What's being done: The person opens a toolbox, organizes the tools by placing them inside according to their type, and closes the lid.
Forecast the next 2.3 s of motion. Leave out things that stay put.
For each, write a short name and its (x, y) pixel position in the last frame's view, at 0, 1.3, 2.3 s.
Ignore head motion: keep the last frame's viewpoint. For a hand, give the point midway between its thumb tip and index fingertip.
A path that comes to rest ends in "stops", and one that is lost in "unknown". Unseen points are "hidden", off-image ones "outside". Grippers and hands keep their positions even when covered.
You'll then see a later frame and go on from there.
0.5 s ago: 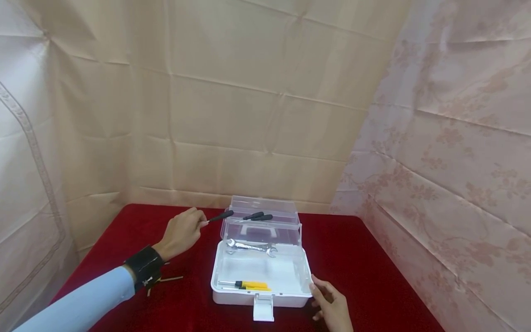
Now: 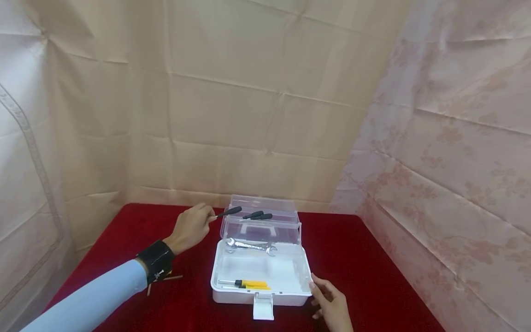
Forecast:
black-handled screwdriver: (227, 212) (251, 216) (255, 214)
left hand: (215, 220) (235, 221) (253, 221)

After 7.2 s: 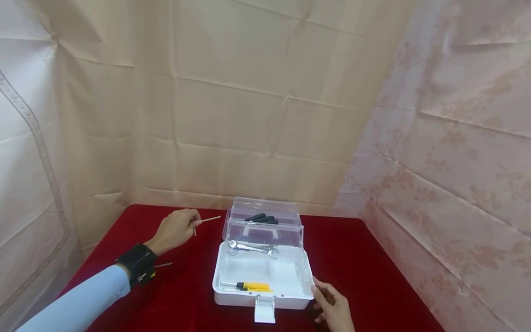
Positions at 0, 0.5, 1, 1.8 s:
brass hex key: (208, 219) (214, 215) (222, 212) hidden

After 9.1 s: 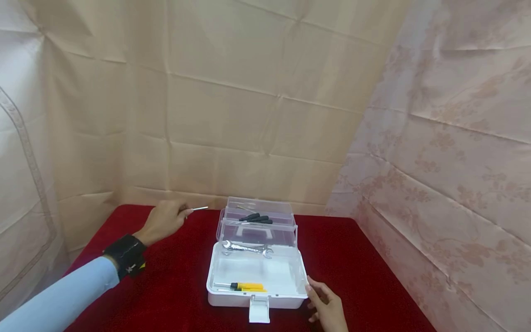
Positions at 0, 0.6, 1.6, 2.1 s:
silver hex key: (197, 209) (202, 208) (212, 205) hidden
left hand: (192, 212) (198, 210) (208, 207) unknown

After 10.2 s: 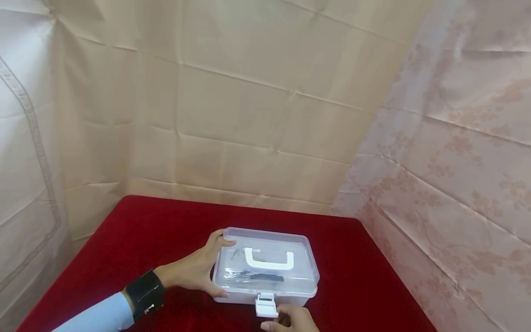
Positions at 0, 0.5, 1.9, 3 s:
white toolbox with clear lid: (265, 267) (267, 267) (266, 265) (257, 258)
left hand: (232, 267) (232, 266) (232, 264) (218, 259)
right hand: (267, 324) (275, 294) (265, 284) (290, 271)

